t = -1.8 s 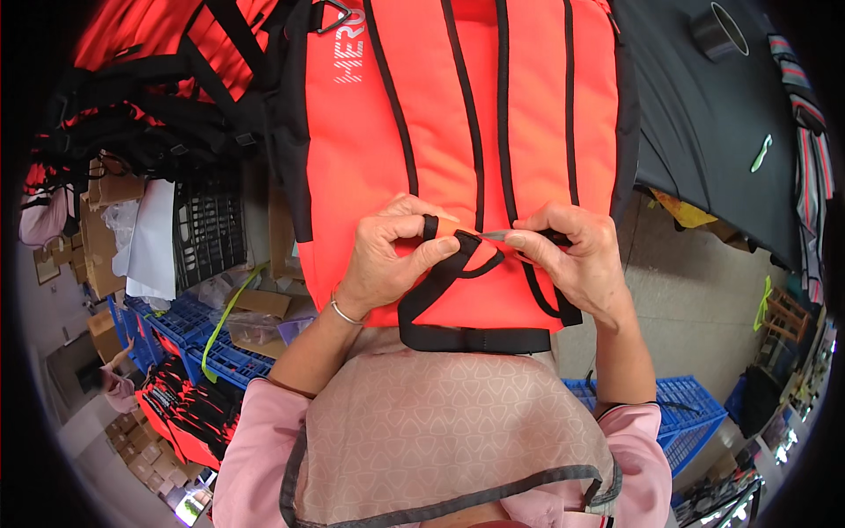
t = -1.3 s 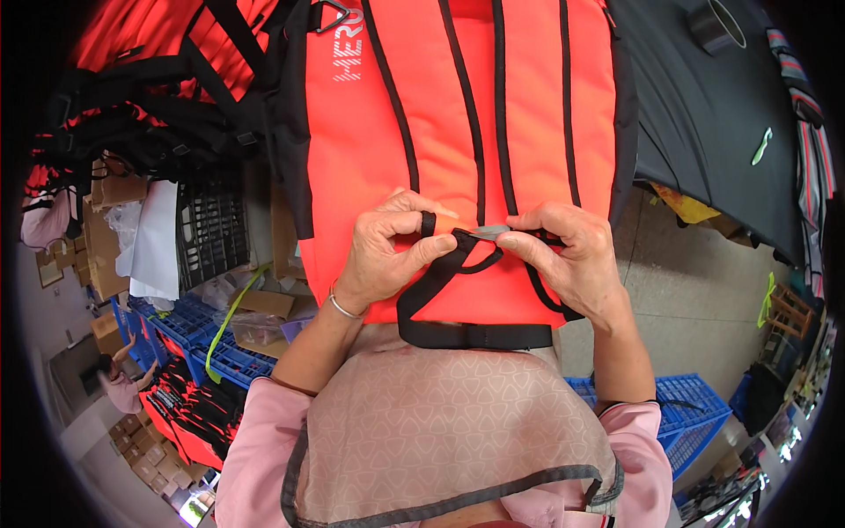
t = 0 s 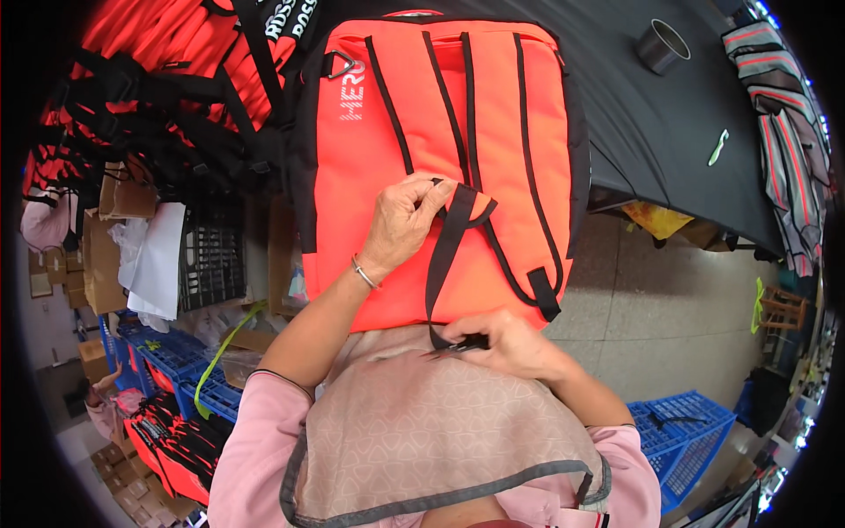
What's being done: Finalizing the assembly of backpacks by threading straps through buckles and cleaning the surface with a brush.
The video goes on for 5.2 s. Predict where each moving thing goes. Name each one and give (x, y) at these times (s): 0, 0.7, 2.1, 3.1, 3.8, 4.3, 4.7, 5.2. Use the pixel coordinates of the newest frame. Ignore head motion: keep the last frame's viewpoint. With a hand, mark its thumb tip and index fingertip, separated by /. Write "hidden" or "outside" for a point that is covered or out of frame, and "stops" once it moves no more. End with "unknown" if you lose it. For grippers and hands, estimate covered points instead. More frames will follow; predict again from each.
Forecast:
thread snips with orange cord: (465, 345) (467, 127) (475, 285) (498, 240) (490, 248) (474, 254) (472, 255) (482, 254)
left hand: (448, 183)/(435, 204) (460, 246)/(453, 245) (469, 241)/(442, 260) (470, 230)/(453, 252) (470, 233)/(444, 255) (474, 239)/(459, 258) (472, 240)/(454, 258) (469, 238)/(445, 256)
right hand: (453, 356)/(448, 337) (447, 126)/(444, 127) (489, 269)/(462, 263) (486, 264)/(495, 220) (507, 258)/(496, 239) (500, 269)/(494, 252) (496, 266)/(495, 252) (499, 263)/(488, 240)

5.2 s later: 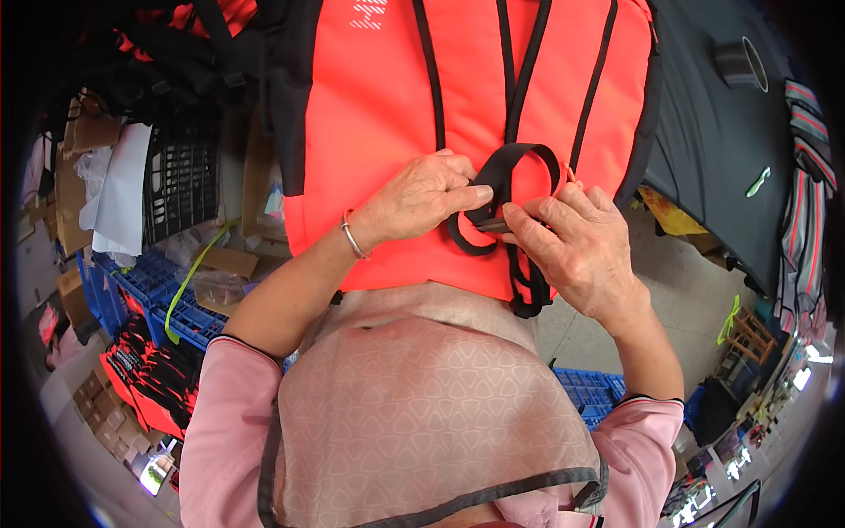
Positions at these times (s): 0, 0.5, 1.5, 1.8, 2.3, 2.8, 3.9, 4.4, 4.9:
thread snips with orange cord: (502, 226) (484, 224) (580, 224) (582, 190) (485, 266) (575, 297) (510, 278) (521, 285) (525, 297)
left hand: (488, 199)/(452, 212) (490, 205)/(456, 209) (484, 209)/(449, 213) (478, 230)/(445, 229) (474, 204)/(439, 224) (474, 208)/(430, 222) (494, 210)/(470, 226) (489, 211)/(477, 222) (479, 253)/(482, 232)
right hand: (518, 239)/(514, 213) (508, 236)/(510, 223) (531, 228)/(551, 194) (541, 178)/(566, 151) (500, 245)/(480, 229) (544, 303)/(555, 304) (480, 271)/(492, 268) (486, 268)/(498, 273) (503, 295)/(506, 282)

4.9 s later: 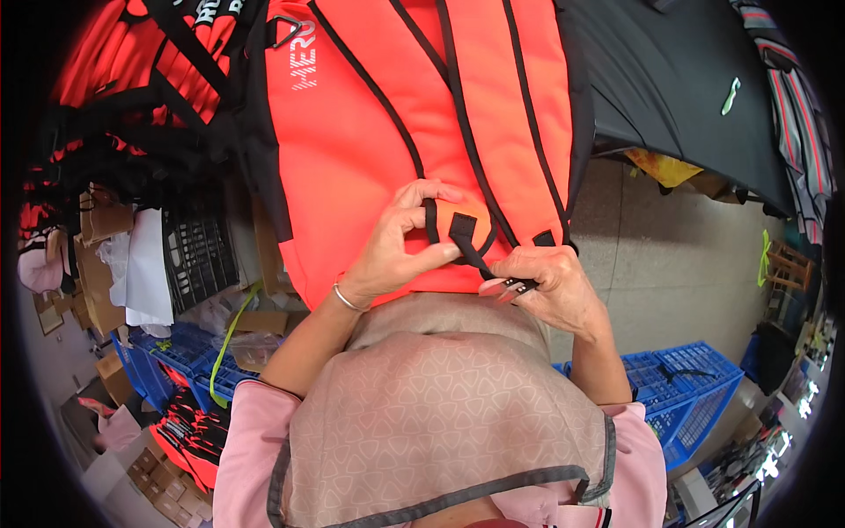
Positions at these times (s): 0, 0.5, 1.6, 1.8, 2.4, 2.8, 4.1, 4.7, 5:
thread snips with orange cord: (515, 285) (547, 238) (476, 280) (473, 267) (513, 268) (492, 267) (499, 258) (612, 222) (561, 236)
left hand: (457, 254)/(457, 234) (452, 250)/(456, 233) (437, 242)/(459, 233) (442, 239)/(457, 233) stops
right hand: (494, 288)/(492, 275) (502, 240)/(507, 220) (489, 260)/(495, 258) (483, 248)/(492, 243) (493, 247)/(502, 230) (490, 239)/(495, 236) (495, 241)/(496, 231) (592, 203)/(596, 201) (546, 214)/(546, 201)

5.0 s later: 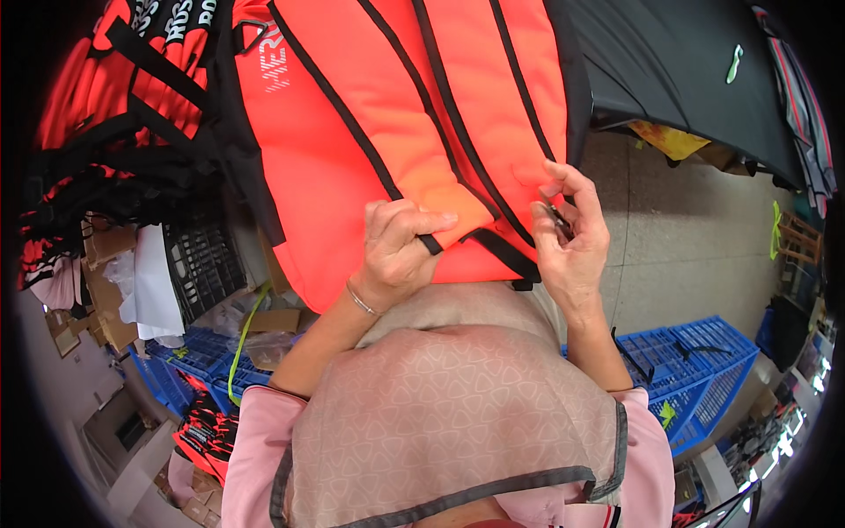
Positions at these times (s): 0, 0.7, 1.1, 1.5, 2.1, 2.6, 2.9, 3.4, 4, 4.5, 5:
neon orange backpack: (412, 135) (398, 138) (387, 149) (375, 143) (366, 118) (338, 136) (329, 154) (349, 132) (396, 68) (422, 91) (409, 93)
thread snips with orange cord: (560, 220) (563, 170) (410, 219) (423, 200) (396, 149) (238, 114) (261, 76) (283, 61) (312, 143) outside (665, 3)
left hand: (438, 233)/(445, 228) (375, 291)/(363, 283) (318, 265)/(311, 235) (324, 258)/(328, 235) (294, 186)/(318, 164) (307, 191)/(282, 169) (337, 261)/(301, 180) (344, 236)/(312, 170) (345, 219)/(321, 181) (292, 214)/(279, 180) (259, 199)/(246, 164)
right hand: (542, 198)/(542, 184) (535, 169)/(529, 157) (404, 227)/(393, 220) (403, 209)/(404, 209) (368, 155)/(372, 160) (230, 150)/(268, 127) (247, 112)/(250, 101) (269, 102)/(272, 89) (289, 175)/(284, 157) outside (714, 50)/(731, 58)

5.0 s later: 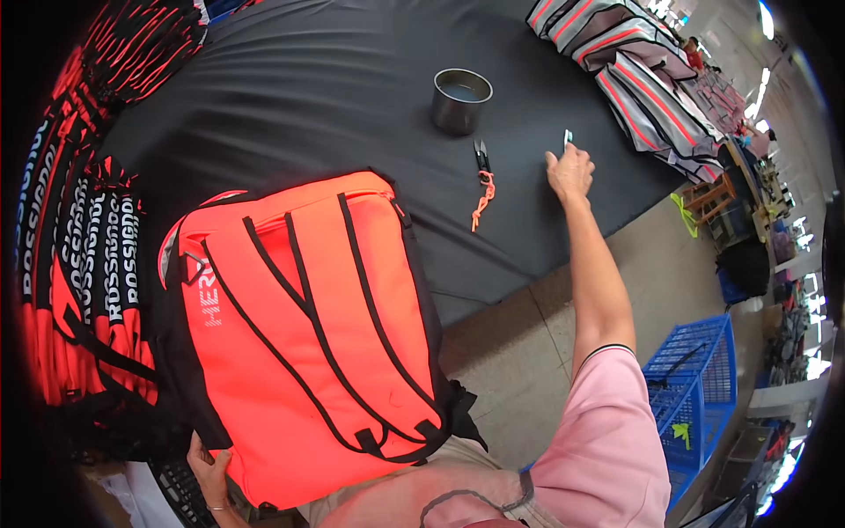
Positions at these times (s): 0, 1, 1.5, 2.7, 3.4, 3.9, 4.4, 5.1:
neon orange backpack: (310, 337) (312, 335) (279, 368) (306, 349) (294, 357) (293, 357) hidden hidden
green and white toothbrush: (568, 145) (473, 92) (504, 101) (322, 241) (383, 219) (257, 229) (271, 270) (289, 268)
left hand: (227, 449)/(204, 417) (223, 459)/(196, 432) (262, 353)/(274, 336) (370, 326)/(342, 290) (320, 308)/(289, 268) (276, 361)/(253, 323) unknown
right hand: (549, 154)/(567, 146) (500, 86)/(495, 84) (526, 106)/(525, 104) (354, 233)/(354, 228) (417, 216)/(414, 210) (293, 222)/(284, 216) (300, 260)/(289, 258) (316, 262)/(307, 257)

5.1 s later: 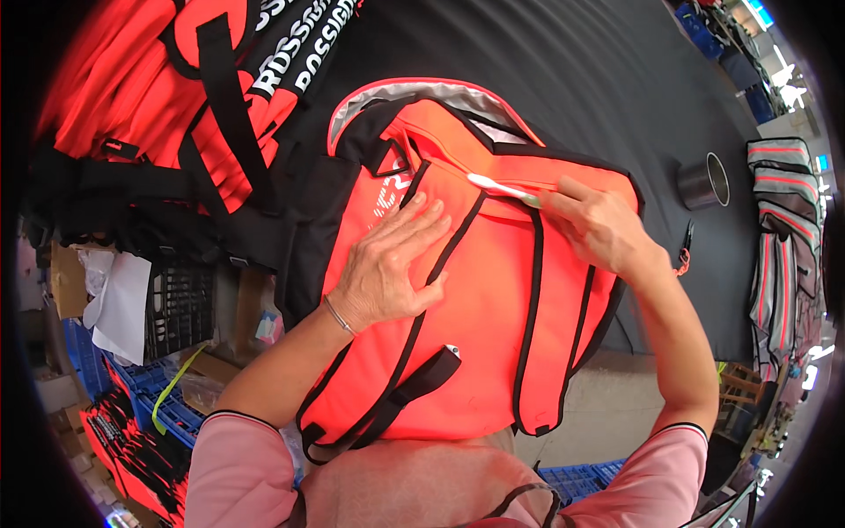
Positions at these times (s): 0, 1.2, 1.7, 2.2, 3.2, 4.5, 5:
neon orange backpack: hidden (459, 278) (469, 293) (450, 275) hidden (474, 243) (496, 239)
green and white toothbrush: (511, 193) (494, 187) (672, 166) (692, 306) stops
right hand: (558, 218)/(552, 206) (547, 214)/(535, 194) (680, 216)/(687, 198) (660, 291)/(659, 294) unknown

